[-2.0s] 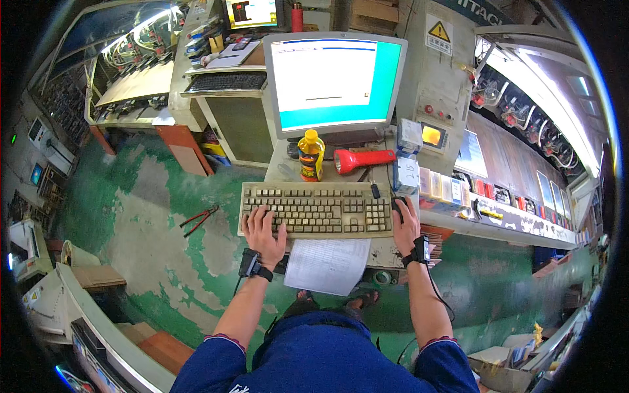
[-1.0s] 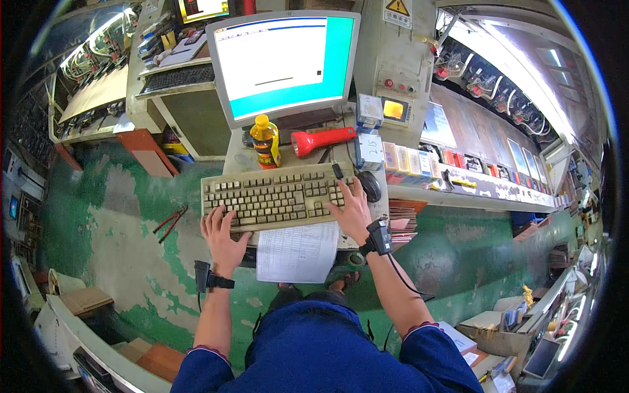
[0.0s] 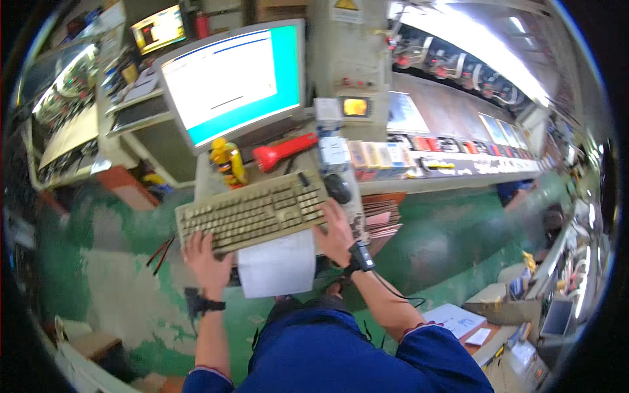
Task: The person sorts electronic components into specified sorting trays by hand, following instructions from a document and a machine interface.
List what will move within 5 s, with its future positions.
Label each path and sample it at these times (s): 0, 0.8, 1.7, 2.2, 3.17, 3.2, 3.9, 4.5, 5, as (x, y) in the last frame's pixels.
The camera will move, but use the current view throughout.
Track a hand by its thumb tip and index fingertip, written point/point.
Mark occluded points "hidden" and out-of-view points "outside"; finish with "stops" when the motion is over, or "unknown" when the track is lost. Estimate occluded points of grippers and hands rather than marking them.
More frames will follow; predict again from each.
left hand: (228, 255)/(210, 236) (295, 234)/(278, 206) (230, 253)/(210, 231) (232, 253)/(211, 232) (224, 251)/(210, 238) (225, 250)/(211, 237) (279, 229)/(267, 212) (278, 230)/(265, 214) (286, 230)/(276, 216)
right hand: (315, 227)/(324, 206) (318, 225)/(326, 205) (311, 229)/(315, 209) (310, 205)/(322, 186) (320, 222)/(329, 206) (320, 223)/(329, 206) (320, 228)/(326, 209) (322, 231)/(324, 211) (327, 225)/(333, 208)

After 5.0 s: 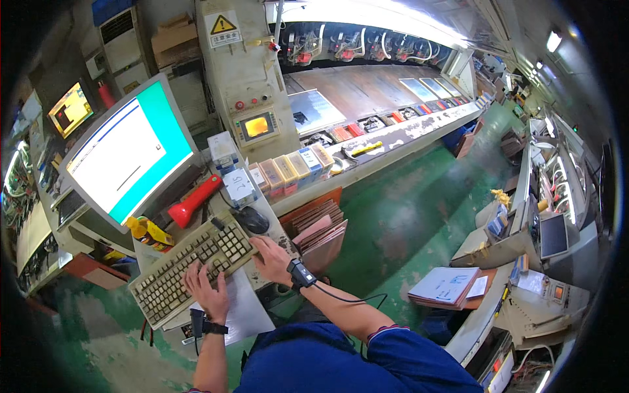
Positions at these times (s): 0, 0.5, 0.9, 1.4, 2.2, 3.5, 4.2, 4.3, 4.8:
left hand: (219, 275)/(205, 266) (221, 276)/(207, 267) (222, 276)/(208, 268) (176, 304)/(159, 299) (179, 308)/(165, 304) (181, 303)/(166, 301) (236, 287)/(232, 292) (243, 284)/(241, 291) (228, 295)/(229, 302)
right hand: (255, 257)/(253, 240) (256, 256)/(254, 240) (256, 256)/(254, 240) (253, 258)/(247, 244) (262, 254)/(258, 238) (240, 266)/(235, 242) (275, 222)/(276, 209) (289, 197)/(290, 188) (259, 161)/(258, 154)

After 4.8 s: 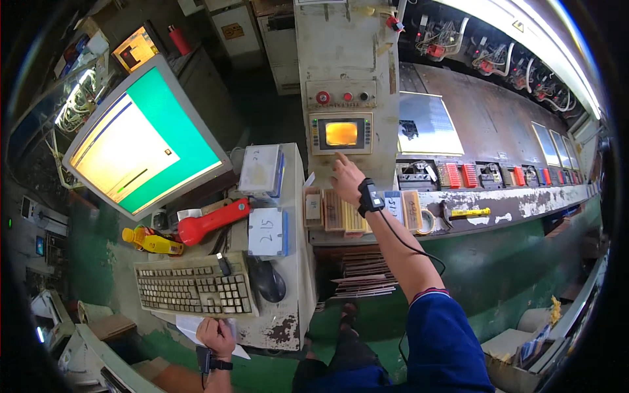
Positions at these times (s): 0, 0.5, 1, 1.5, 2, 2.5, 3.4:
yellow-handled claw hammer: (464, 213) (464, 213) (473, 212) (472, 215) (478, 213) (474, 209) (472, 247)
left hand: (221, 322)/(219, 329) (221, 324)/(219, 330) (217, 324)/(215, 329) (209, 322)/(209, 328) (208, 320)/(207, 326) (203, 326)/(204, 326) (169, 280)/(152, 271)
right hand: (334, 179)/(336, 168) (336, 173)/(334, 164) (448, 197)/(451, 196) (462, 212)/(469, 213) (435, 207)/(436, 209) (429, 204)/(430, 205) (363, 294)/(363, 297)

